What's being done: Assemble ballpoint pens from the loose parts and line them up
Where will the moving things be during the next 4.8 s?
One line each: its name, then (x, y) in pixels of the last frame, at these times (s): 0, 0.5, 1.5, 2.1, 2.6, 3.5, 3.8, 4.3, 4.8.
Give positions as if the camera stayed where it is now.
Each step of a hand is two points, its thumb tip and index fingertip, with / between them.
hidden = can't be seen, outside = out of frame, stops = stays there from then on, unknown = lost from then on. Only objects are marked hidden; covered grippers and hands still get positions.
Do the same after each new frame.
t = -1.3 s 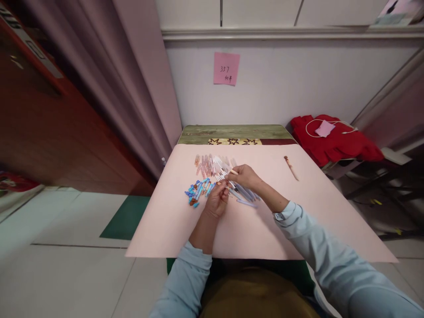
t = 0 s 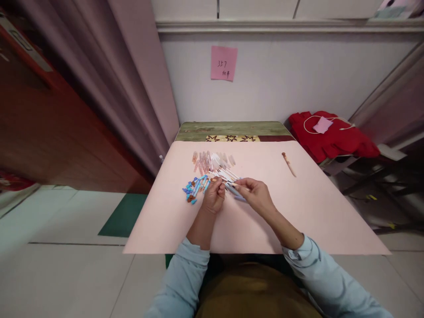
white ink refill: (227, 182) (228, 181) (230, 182) (235, 167) (232, 179) (229, 183) hidden hidden hidden
left hand: (222, 179)/(217, 181) (223, 179)/(217, 181) (224, 179)/(220, 181) (222, 180)/(223, 176) (221, 178)/(221, 178) (225, 180)/(225, 178) stops

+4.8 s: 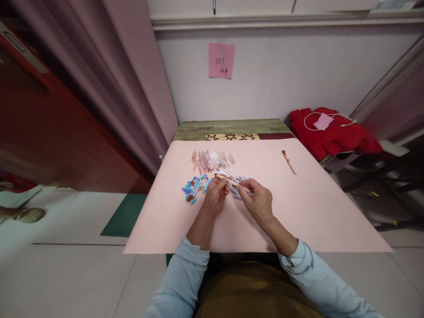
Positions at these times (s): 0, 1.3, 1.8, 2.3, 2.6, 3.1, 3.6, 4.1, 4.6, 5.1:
left hand: (227, 180)/(226, 178) (225, 179)/(225, 178) (227, 179)/(226, 174) (227, 178)/(227, 179) (227, 180)/(229, 181) (229, 181)/(230, 185) (230, 181)/(234, 184) stops
right hand: (239, 186)/(240, 187) (239, 186)/(239, 189) (238, 187)/(240, 198) (237, 188)/(237, 193) (234, 192)/(238, 193) (232, 193)/(237, 195) (235, 191)/(233, 197) (237, 189)/(237, 193) (236, 191)/(239, 194) (237, 191)/(237, 197)

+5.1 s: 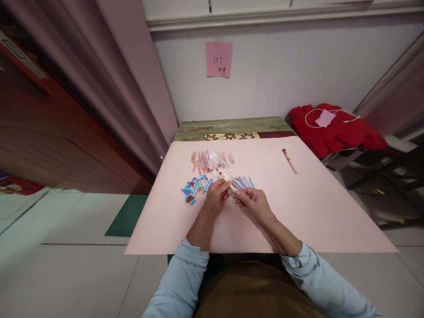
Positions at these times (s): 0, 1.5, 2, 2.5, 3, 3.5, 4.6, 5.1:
peach patterned pen barrel: (223, 178) (284, 153) (278, 153) (256, 166) (243, 174) (242, 176) (245, 173) (248, 170)
translucent peach pen front section: (234, 189) (286, 164) (279, 164) (263, 179) (251, 187) (250, 188) (258, 182) (262, 179)
brown pen topper: hidden hidden hidden hidden (188, 197) (189, 198) (228, 163) (234, 162)
right hand: (236, 191)/(237, 198) (286, 167)/(287, 171) (281, 169)/(281, 174) (263, 183)/(261, 188) (253, 191)/(253, 197) (252, 193)/(253, 200) (263, 186)/(259, 188) (267, 184)/(263, 186)

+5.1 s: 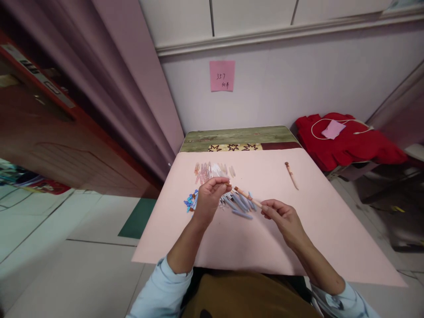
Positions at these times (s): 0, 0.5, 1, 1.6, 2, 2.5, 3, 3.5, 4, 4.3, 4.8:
peach patterned pen barrel: (244, 194) (244, 195) (243, 196) (242, 200) (271, 172) (289, 168) (289, 169) (291, 174) stops
translucent peach pen front section: (257, 203) (257, 205) (257, 204) (252, 210) (275, 187) (295, 180) (294, 181) (296, 185) stops
brown pen topper: (229, 187) (229, 189) (230, 190) (233, 191) (269, 162) (286, 160) (286, 162) (287, 165) stops
left hand: (228, 186)/(228, 181) (228, 188)/(229, 183) (230, 189)/(230, 184) (232, 188)/(229, 181) (229, 202)/(226, 197) (223, 219)/(222, 216) (223, 220)/(222, 218) (222, 224)/(223, 222) (196, 202)/(197, 203) (204, 196)/(203, 199) (199, 198)/(200, 199)
right hand: (263, 207)/(260, 208) (263, 209)/(260, 209) (263, 209)/(260, 208) (254, 215)/(255, 215) (278, 194)/(277, 195) (302, 180)/(301, 181) (299, 180)/(299, 181) (284, 190)/(285, 188) (263, 208)/(262, 207) stops

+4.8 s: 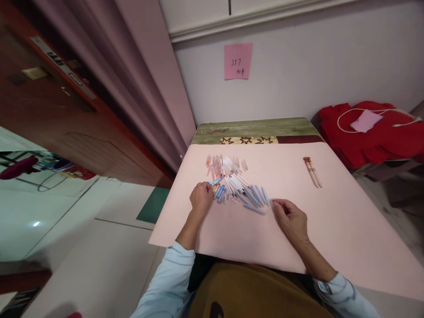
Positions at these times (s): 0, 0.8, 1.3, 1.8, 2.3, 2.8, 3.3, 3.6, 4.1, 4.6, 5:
peach patterned pen barrel: hidden hidden (222, 188) (215, 207) (208, 204) (208, 203) (209, 204) (209, 204) (209, 204) (209, 204) (215, 201)
left hand: (210, 189)/(211, 190) (216, 187)/(213, 189) (228, 192)/(224, 195) (214, 205)/(214, 207) (206, 203)/(208, 203) (206, 200)/(209, 200) (207, 202)/(209, 201) (207, 202)/(209, 201) (207, 202)/(210, 202) (208, 202)/(210, 202) (214, 200)/(215, 201)
right hand: (276, 204)/(274, 202) (276, 204)/(274, 203) (277, 204)/(274, 202) (236, 200)/(234, 201) (224, 195)/(227, 196) (230, 194)/(229, 194) (230, 193)/(228, 194) (233, 192)/(232, 194) (227, 197)/(229, 199) (225, 199)/(228, 200) (237, 189)/(236, 189)

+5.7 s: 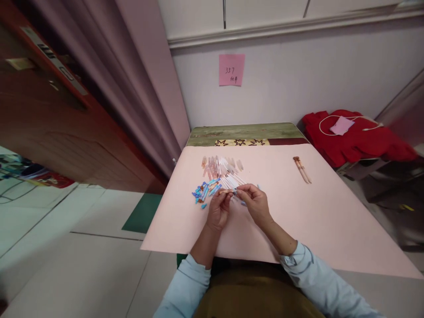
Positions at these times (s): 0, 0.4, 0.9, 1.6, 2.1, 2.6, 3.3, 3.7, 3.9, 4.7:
peach patterned pen barrel: (225, 191) (224, 193) (215, 191) (212, 190) (215, 190) (225, 193) (224, 197) (214, 186) (214, 188) (219, 189)
left hand: (226, 193)/(225, 191) (223, 194)/(224, 192) (214, 192)/(215, 190) (210, 192)/(209, 190) (213, 191)/(214, 190) (223, 194)/(225, 192) (224, 196)/(226, 197) (212, 191)/(214, 190) (210, 191)/(211, 188) (217, 193)/(218, 190)
right hand: (239, 191)/(239, 190) (231, 195)/(232, 193) (236, 191)/(237, 190) (226, 198)/(224, 196) (230, 192)/(230, 193) (235, 192)/(235, 191) (227, 198)/(230, 197) (232, 191)/(232, 193) (235, 200)/(234, 201) (234, 196)/(236, 197)

